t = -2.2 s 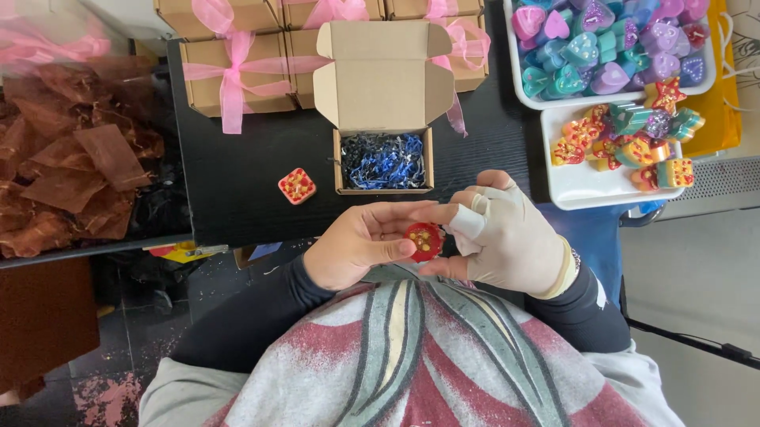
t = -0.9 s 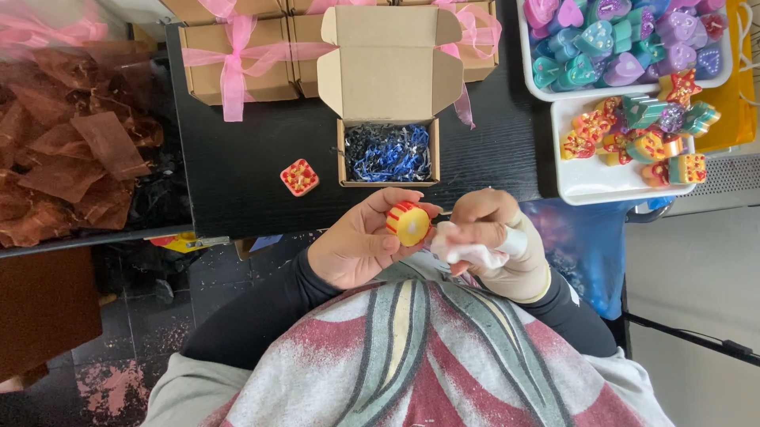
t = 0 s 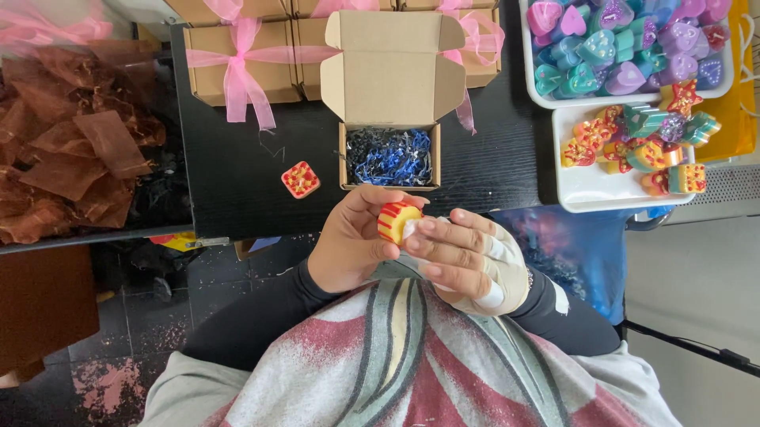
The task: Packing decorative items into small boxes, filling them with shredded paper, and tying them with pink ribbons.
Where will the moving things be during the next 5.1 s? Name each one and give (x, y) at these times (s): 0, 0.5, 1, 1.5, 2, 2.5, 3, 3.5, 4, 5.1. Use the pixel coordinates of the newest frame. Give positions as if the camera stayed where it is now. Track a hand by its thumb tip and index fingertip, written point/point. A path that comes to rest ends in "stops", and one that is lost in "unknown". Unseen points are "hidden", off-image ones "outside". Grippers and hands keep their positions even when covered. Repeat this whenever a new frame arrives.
round red and yellow candle: (399, 223) (397, 219) (403, 216) (414, 227) (409, 221) (413, 214) (413, 222) (414, 232) stops
white wipe: (414, 235) (420, 216) (491, 210) (480, 235) (458, 227) (466, 248) (464, 229) (456, 237) (477, 234) (468, 239)
left hand: (392, 249)/(397, 197) (401, 249)/(403, 198) (411, 237)/(404, 195) (413, 257)/(397, 172) (413, 253)/(395, 186) (398, 224)/(417, 170) (425, 259)/(425, 200) (415, 255)/(427, 216) (411, 257)/(421, 204) (414, 264)/(418, 211)
right hand: (430, 255)/(433, 263) (435, 245)/(432, 246) (503, 204)/(492, 173) (461, 248)/(475, 230) (432, 234)/(463, 204) (449, 262)/(476, 242) (436, 236)/(474, 218) (416, 252)/(422, 217) (464, 246)/(478, 211) (444, 252)/(463, 231)

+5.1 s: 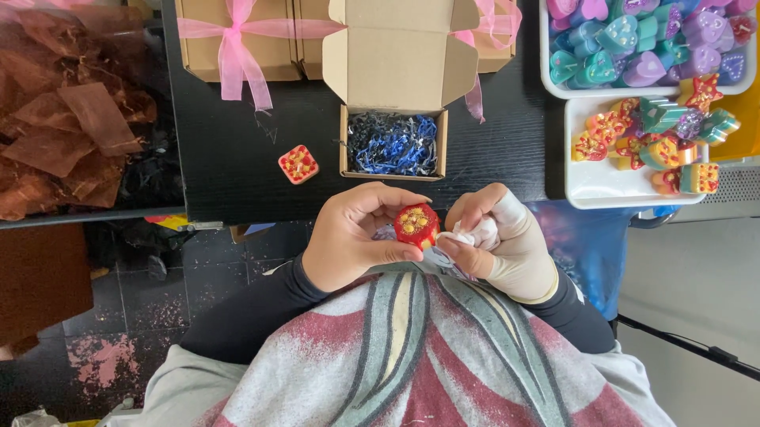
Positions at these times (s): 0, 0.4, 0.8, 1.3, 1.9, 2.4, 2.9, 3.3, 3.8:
round red and yellow candle: (416, 225) (421, 229) (420, 226) (417, 226) (409, 214) stops
white wipe: (473, 236) (487, 235) (485, 242) (477, 234) (502, 242) (465, 226) (464, 234) (479, 245) (453, 241)
left hand: (417, 260)/(423, 205) (418, 260)/(425, 206) (420, 259)/(427, 207) (416, 257)/(424, 206) (406, 230)/(422, 183) (415, 246)/(422, 197) (412, 242)/(422, 200) (394, 227)/(425, 201) (386, 222)/(425, 184)
right hand: (447, 248)/(468, 227) (463, 242)/(488, 226) (462, 256)/(479, 235) (448, 245)/(466, 229) (481, 249)/(504, 229) (436, 238)/(455, 216) (435, 249)/(451, 229) (453, 256)/(471, 239) (431, 225)/(418, 205)

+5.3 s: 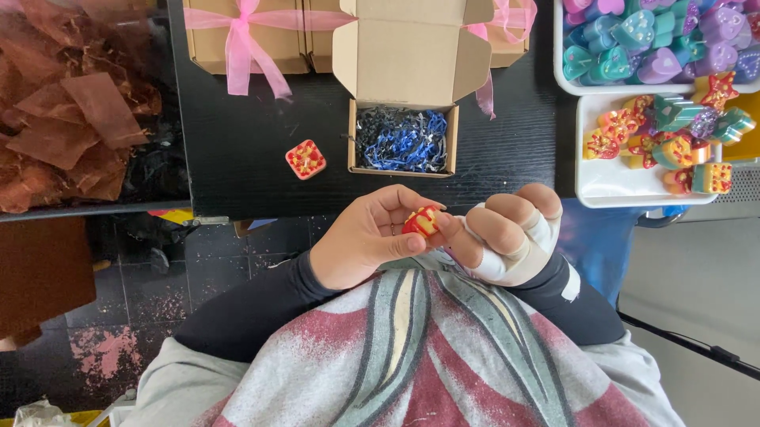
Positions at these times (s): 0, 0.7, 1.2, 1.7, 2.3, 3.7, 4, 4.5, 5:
round red and yellow candle: (425, 225) (432, 226) (428, 227) (390, 210) (276, 197) (299, 184) stops
white wipe: (477, 221) (506, 216) (477, 226) (525, 188) (538, 147) (509, 171) stops
brown organza pouch: (104, 110) (104, 110) (104, 110) (104, 110) (104, 110) (104, 110) (108, 136) (95, 84) (215, 189)
left hand: (418, 239)/(431, 212) (428, 255)/(439, 206) (437, 250)/(429, 202) (408, 241)/(391, 189) (303, 206)/(269, 181) (147, 153)/(125, 137) (101, 135)/(79, 154) (106, 91)/(101, 95) (180, 199)/(168, 200)
right hand: (442, 214)/(450, 237) (469, 246)/(494, 205) (459, 235)/(475, 208) (514, 189)/(543, 167) (523, 174)/(528, 159) (495, 163)/(500, 166) (499, 165)/(503, 167) (494, 164)/(500, 168) (457, 195)/(461, 195)

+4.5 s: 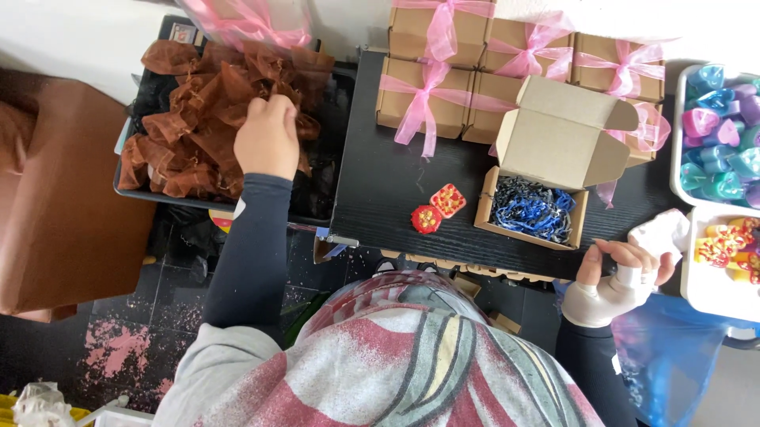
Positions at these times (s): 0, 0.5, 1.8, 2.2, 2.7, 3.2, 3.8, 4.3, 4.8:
round red and yellow candle: (426, 218) (426, 218) (426, 218) (426, 218) (426, 218) (422, 227) (508, 283) (516, 285) (502, 269)
brown organza pouch: (285, 107) (386, 207) (469, 298) (438, 274) (409, 267) (368, 254) (436, 271) (478, 271) (471, 264)
brown organza pouch: hidden (370, 237) (422, 308) (390, 243) hidden hidden hidden hidden hidden
left hand: (296, 114)/(290, 116) (361, 207)/(362, 205) (462, 268)/(453, 264) (398, 229)/(389, 206) (418, 295)/(416, 249) (372, 265)/(375, 237) (431, 285)/(445, 254) (466, 282)/(485, 252) (471, 281)/(481, 246)
right hand: (592, 248)/(596, 253) (571, 264)/(579, 265) (492, 317)/(512, 312) (454, 300)/(479, 293) (426, 306)/(439, 273) (421, 250)/(425, 208) (502, 313)/(501, 263) (507, 309)/(518, 271) (487, 294)/(508, 256)

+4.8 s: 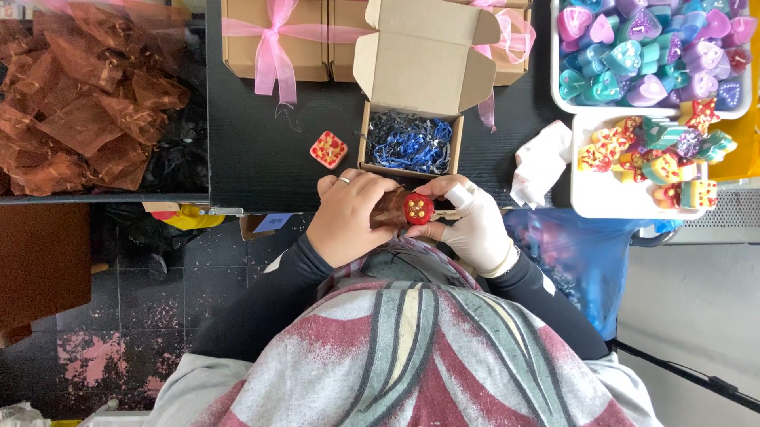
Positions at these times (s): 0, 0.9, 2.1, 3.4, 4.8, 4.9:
round red and yellow candle: (417, 209) (400, 202) (422, 201) (406, 209) (409, 222) (407, 222)
brown organza pouch: (389, 210) (390, 207) (420, 210) (402, 208) (409, 219) (407, 219)
brown organza pouch: hidden hidden (417, 260) (380, 245) (399, 258) (402, 259)
left hand: (394, 228)/(394, 189) (405, 224)/(398, 175) (395, 209)/(396, 198) (394, 190)/(393, 190) (399, 209)/(414, 205) (398, 206)/(414, 203)
right hand: (408, 238)/(423, 193) (401, 233)/(420, 195) (447, 206)/(423, 179) (417, 223)/(424, 203) (432, 213)/(438, 205) (430, 213)/(436, 205)

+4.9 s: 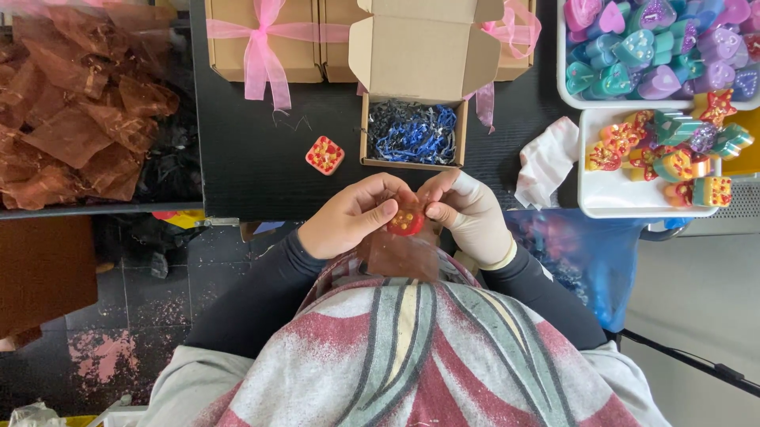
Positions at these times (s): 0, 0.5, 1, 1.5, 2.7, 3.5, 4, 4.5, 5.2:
round red and yellow candle: (405, 221) (415, 209) (416, 203) (406, 207) (404, 210) (407, 202) (398, 193) (401, 197) (407, 196)
brown organza pouch: (405, 217) (413, 209) (416, 202) (407, 205) (417, 196) (408, 196) (402, 191) (398, 197) (406, 197)
brown organza pouch: (400, 257) (408, 241) (401, 240) (394, 239) hidden hidden hidden (373, 253) (386, 261)
left hand: (396, 204)/(412, 201) (416, 197)/(416, 191) (411, 184)/(407, 181) (406, 185)/(402, 181) (416, 240)/(391, 190) (411, 223)/(385, 188) (382, 196)/(375, 195) (367, 184)/(370, 184) (375, 180)/(401, 179)
right hand: (428, 210)/(434, 202) (429, 195)/(434, 192) (428, 186)/(432, 178) (422, 191)/(416, 177) (409, 206)/(415, 167) (428, 196)/(425, 179) (428, 198)/(433, 173) (422, 210)/(428, 184) (439, 212)/(445, 210)

